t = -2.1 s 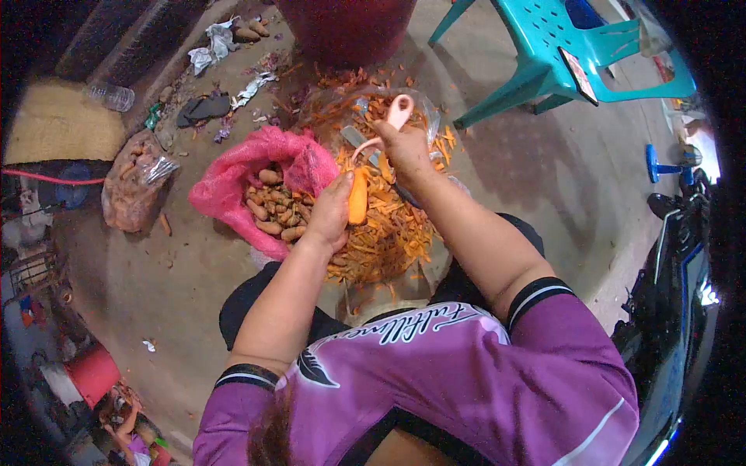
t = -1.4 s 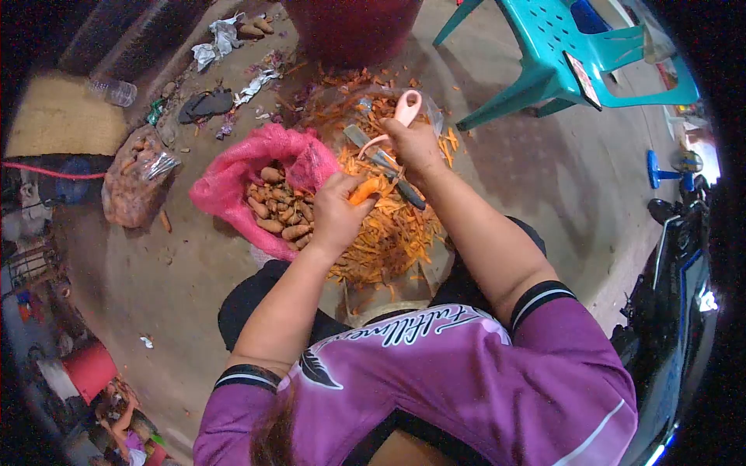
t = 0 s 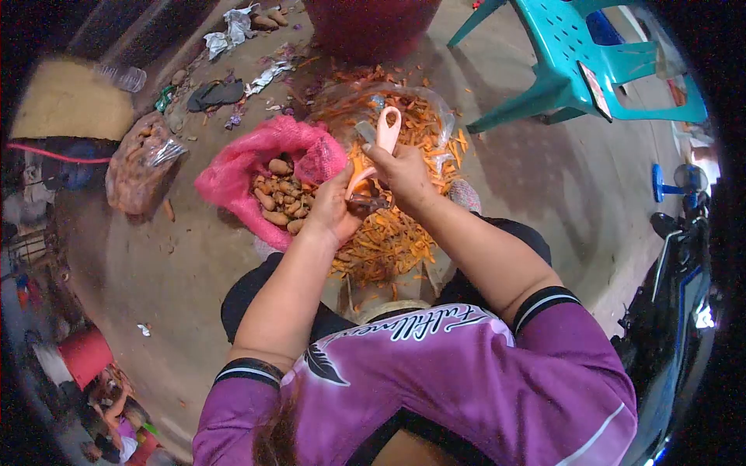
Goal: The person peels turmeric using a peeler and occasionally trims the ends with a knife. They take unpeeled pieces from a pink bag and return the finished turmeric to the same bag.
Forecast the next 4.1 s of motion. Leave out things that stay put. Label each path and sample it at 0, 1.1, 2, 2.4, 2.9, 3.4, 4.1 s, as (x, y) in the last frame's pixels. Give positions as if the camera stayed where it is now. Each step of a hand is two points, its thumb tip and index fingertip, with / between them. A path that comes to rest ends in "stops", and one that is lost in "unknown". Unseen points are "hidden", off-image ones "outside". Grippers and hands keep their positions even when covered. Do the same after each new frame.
pink peeler: (380, 151) (366, 156) stops
large knife with black handle: (367, 132) (397, 160) (360, 140) (348, 161) (344, 186) (392, 143) (404, 157)
orange turmeric root: (362, 186) (295, 162) (363, 191) (363, 200) (373, 198) hidden hidden
left hand: (346, 162)/(367, 166) (269, 161)/(294, 147) (379, 210)/(368, 189) (377, 219)/(367, 206) (374, 200)/(369, 191) unknown
right hand: (368, 148)/(368, 159) (399, 169)/(403, 170) (371, 211)/(383, 159) (364, 220)/(387, 184) (363, 215)/(381, 192) (395, 165)/(411, 175) (402, 166)/(419, 161)

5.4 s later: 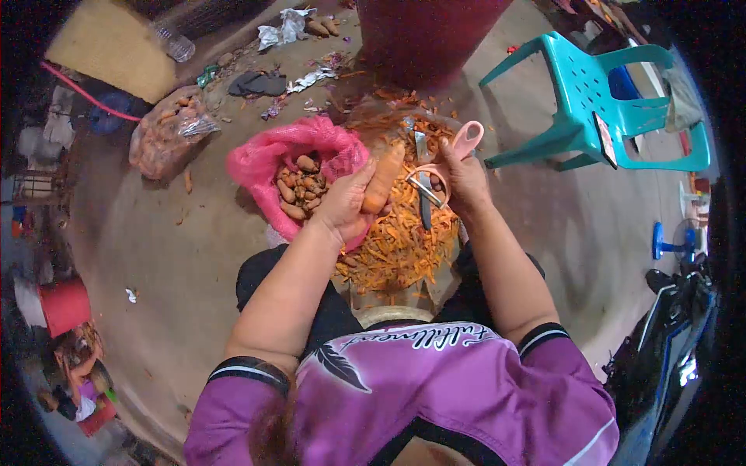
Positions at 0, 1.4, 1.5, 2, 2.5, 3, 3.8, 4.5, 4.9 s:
pink peeler: (449, 161) (416, 140) (419, 141) (443, 129) (455, 128) (463, 128) (429, 148) (460, 133) (450, 138)
long orange turmeric root: (382, 179) (397, 163) (399, 163) (404, 175) (404, 175) (404, 181) (403, 189) stops
left hand: (371, 159)/(389, 168) (383, 151)/(404, 157) (385, 150)/(406, 157) (396, 152)/(415, 161) (397, 153)/(415, 166) (397, 161)/(415, 167) (398, 163)/(417, 173) (399, 168)/(414, 177) (397, 170)/(414, 176)
right hand: (439, 144)/(432, 155) (400, 132)/(412, 149) (405, 131)/(411, 146) (435, 118)/(437, 127) (448, 116)/(449, 125) (455, 118)/(454, 126) (419, 138)/(424, 147) (453, 118)/(452, 127) (437, 126)/(439, 137)

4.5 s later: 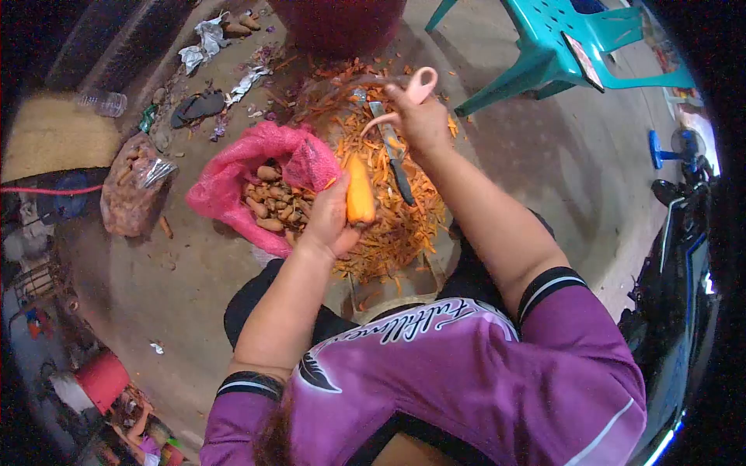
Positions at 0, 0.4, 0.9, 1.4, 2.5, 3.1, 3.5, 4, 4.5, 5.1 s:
pink peeler: (403, 104) (394, 112) (380, 121) (380, 127) (394, 108) (373, 137) (390, 117) stops
long orange turmeric root: (359, 191) (355, 190) (353, 194) (357, 197) (353, 194) (344, 193) (351, 197) stops
left hand: (343, 170)/(364, 172) (341, 173)/(364, 172) (338, 168)/(363, 170) (346, 172)/(366, 179) (335, 168)/(362, 174) (328, 168)/(354, 173) (337, 176)/(357, 175) stops
right hand: (388, 89)/(392, 98) (373, 104)/(381, 115) (361, 114)/(377, 126) (359, 119)/(370, 127) (378, 97)/(385, 108) (351, 132)/(365, 139) (369, 114)/(379, 121) (380, 104)/(386, 116) (369, 105)/(376, 120) (374, 105)/(381, 114)

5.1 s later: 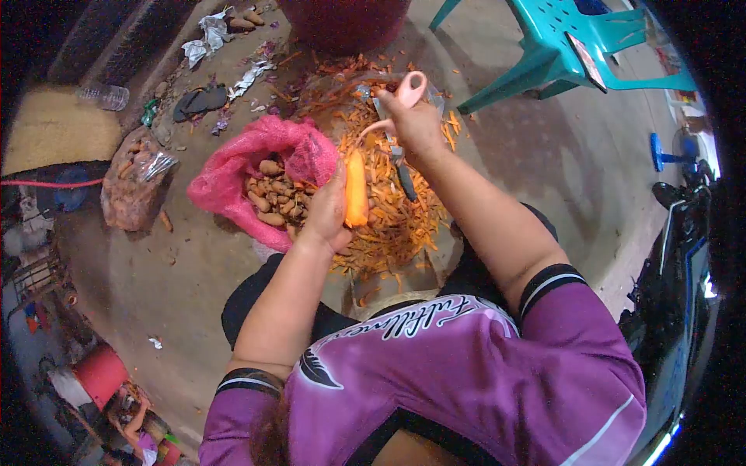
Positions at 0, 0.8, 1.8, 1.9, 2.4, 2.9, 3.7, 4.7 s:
pink peeler: (396, 107) (373, 137) (397, 109) (395, 111) (388, 111) (367, 147) (367, 147) hidden
large knife with black handle: (397, 155) (397, 155) (397, 155) (397, 155) (397, 155) (379, 128) (326, 177) (308, 139)
long orange turmeric root: (356, 190) (356, 197) (354, 194) (354, 194) (350, 192) (312, 184) (331, 179) (327, 174)
left hand: (340, 165)/(361, 172) (338, 166)/(362, 171) (340, 166)/(366, 177) (342, 165)/(369, 176) (343, 172)/(359, 172) (320, 187)/(316, 179) (343, 186)/(331, 174) (317, 142)/(336, 136)
right hand: (380, 99)/(387, 108) (353, 138)/(367, 140) (381, 94)/(390, 109) (381, 96)/(390, 113) (370, 96)/(377, 109) (383, 154)/(389, 144) (379, 197)/(384, 186) (339, 196)/(353, 153)

